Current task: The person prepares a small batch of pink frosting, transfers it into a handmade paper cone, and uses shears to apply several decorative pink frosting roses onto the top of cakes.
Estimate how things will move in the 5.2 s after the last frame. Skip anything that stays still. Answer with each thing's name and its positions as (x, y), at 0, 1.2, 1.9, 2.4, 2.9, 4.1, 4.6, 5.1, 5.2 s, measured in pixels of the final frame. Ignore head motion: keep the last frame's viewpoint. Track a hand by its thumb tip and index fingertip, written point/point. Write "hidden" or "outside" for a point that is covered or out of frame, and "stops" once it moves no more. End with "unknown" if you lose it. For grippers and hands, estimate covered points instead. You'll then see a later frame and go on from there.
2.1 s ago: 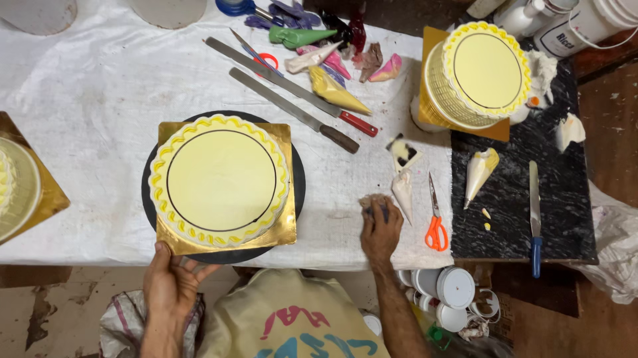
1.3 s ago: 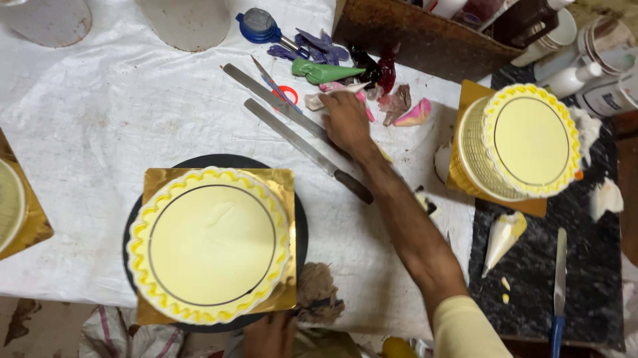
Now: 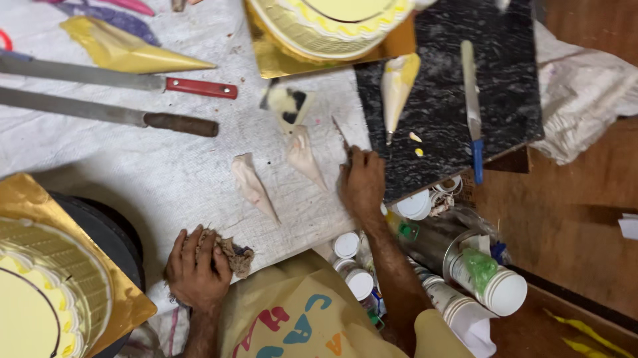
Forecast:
brown crumpled rag: (225, 254) (215, 248) (232, 247) (234, 249) (231, 219) (277, 216) stops
yellow and white piping bag: (398, 89) (224, 24) (241, 15) stops
orange-handled scissors: (347, 149) (332, 126) (332, 126) (311, 176) (357, 180) stops
blue-handled palette knife: (473, 111) (473, 111) (473, 111) (473, 111) (474, 115) (474, 135) (505, 60) outside outside
left hand: (214, 245)/(212, 233) (218, 239)/(210, 225) (218, 231)/(215, 217) (207, 224)/(204, 216) (222, 202)/(188, 205) (234, 208)/(215, 203) unknown
right hand: (344, 168)/(354, 145) (247, 69)/(238, 33) (291, 160)/(287, 137) (313, 169)/(319, 152) (469, 155)/(477, 128) (485, 170)/(485, 152) (506, 86)/(507, 72) outside outside

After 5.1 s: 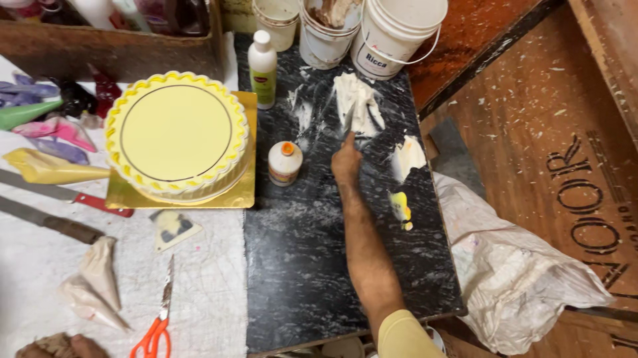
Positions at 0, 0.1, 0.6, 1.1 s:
blue-handled palette knife: (348, 129) (343, 130) (368, 257) (329, 301)
left hand: (59, 325)/(23, 325) (59, 319)/(21, 320) (33, 324)/(21, 317) (31, 324)/(14, 324)
right hand: (343, 144)/(352, 128) (340, 143)/(343, 131) (363, 279)/(367, 259) (333, 323)/(335, 300)

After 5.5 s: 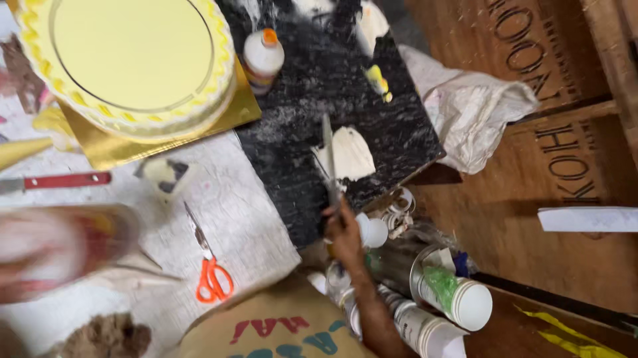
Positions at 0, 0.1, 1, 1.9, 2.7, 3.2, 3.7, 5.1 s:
brown crumpled rag: (105, 338) (105, 338) (105, 338) (105, 338) (105, 338) (105, 338) (105, 338) (95, 323)
blue-handled palette knife: (332, 179) (361, 175) (367, 193) (397, 192) (380, 194) (384, 190) (374, 178) (369, 164)
red food colouring bottle: hidden hidden (326, 206) (342, 132) (343, 125) (355, 105) (322, 62) (322, 62)
right hand: (332, 210)/(337, 190) (357, 202)/(363, 182) (380, 215)/(374, 197) (399, 213)/(395, 194) (387, 212)/(381, 195) (390, 206)/(383, 189) (377, 202)/(378, 183) (368, 190)/(366, 169)

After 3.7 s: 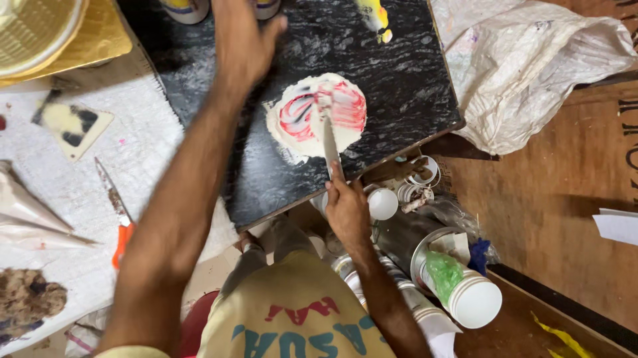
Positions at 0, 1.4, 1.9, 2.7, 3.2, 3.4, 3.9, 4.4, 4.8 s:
brown crumpled rag: (28, 300) (2, 276) outside outside outside (15, 279) outside (9, 285) (15, 290)
blue-handled palette knife: (332, 159) (328, 142) (295, 150) (323, 162) (306, 168) (330, 151) (322, 162) (347, 168) (333, 151)
left hand: (271, 40)/outside (34, 277)/(3, 271) (22, 283)/outside (12, 294)/outside (19, 292)/outside (6, 280)/outside (11, 291)/outside (22, 284)/(1, 288) (31, 299)/(8, 294)
right hand: (330, 188)/(335, 165) (324, 171)/(325, 146) (304, 171)/(304, 148) (329, 184)/(330, 175) (318, 178)/(317, 157) (335, 183)/(336, 167) (336, 176)/(347, 163) (326, 188)/(330, 168) (335, 173)/(332, 150)

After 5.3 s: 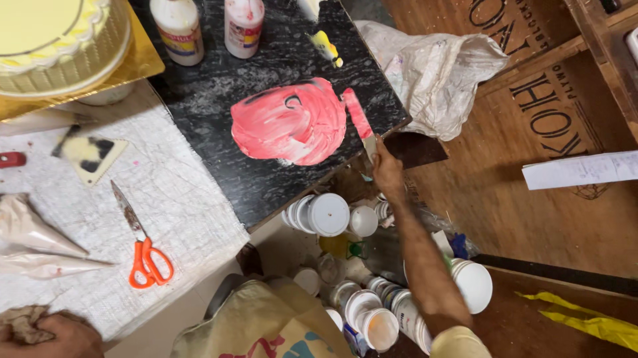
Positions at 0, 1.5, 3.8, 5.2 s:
brown crumpled rag: (22, 323) (40, 326) (36, 329) hidden
blue-handled palette knife: (370, 145) (293, 175) (310, 178) (361, 166)
left hand: (47, 326)/(10, 327) (56, 330)/(31, 332) (48, 320)/(27, 316) unknown
right hand: (372, 158)/(373, 142) (302, 186)/(299, 163) (328, 182)/(319, 172) (362, 187)/(354, 174)

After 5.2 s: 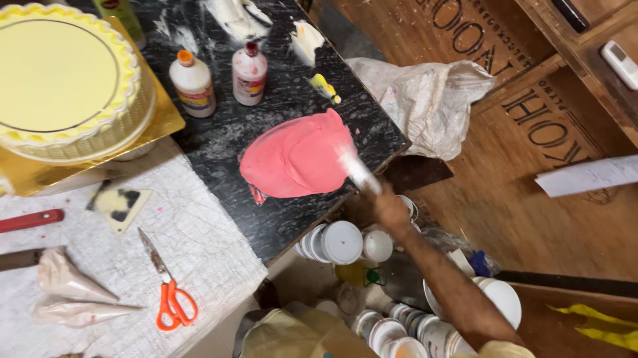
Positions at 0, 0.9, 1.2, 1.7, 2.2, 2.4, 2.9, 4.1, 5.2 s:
brown crumpled rag: hidden (62, 344) (65, 352) (69, 353) (73, 349) (72, 335) (48, 355) (63, 344) (73, 351)
blue-handled palette knife: (367, 182) (353, 161) (332, 187) (378, 186) (303, 212) (299, 191) (373, 160) (328, 192) (324, 157)
right hand: (370, 203)/(361, 190) (343, 190)/(338, 172) (328, 198)/(328, 174) (388, 209)/(381, 189) (313, 232)/(313, 208) (307, 197)/(303, 179) (382, 176)/(381, 156) (333, 206)/(330, 181) (332, 174)/(335, 151)

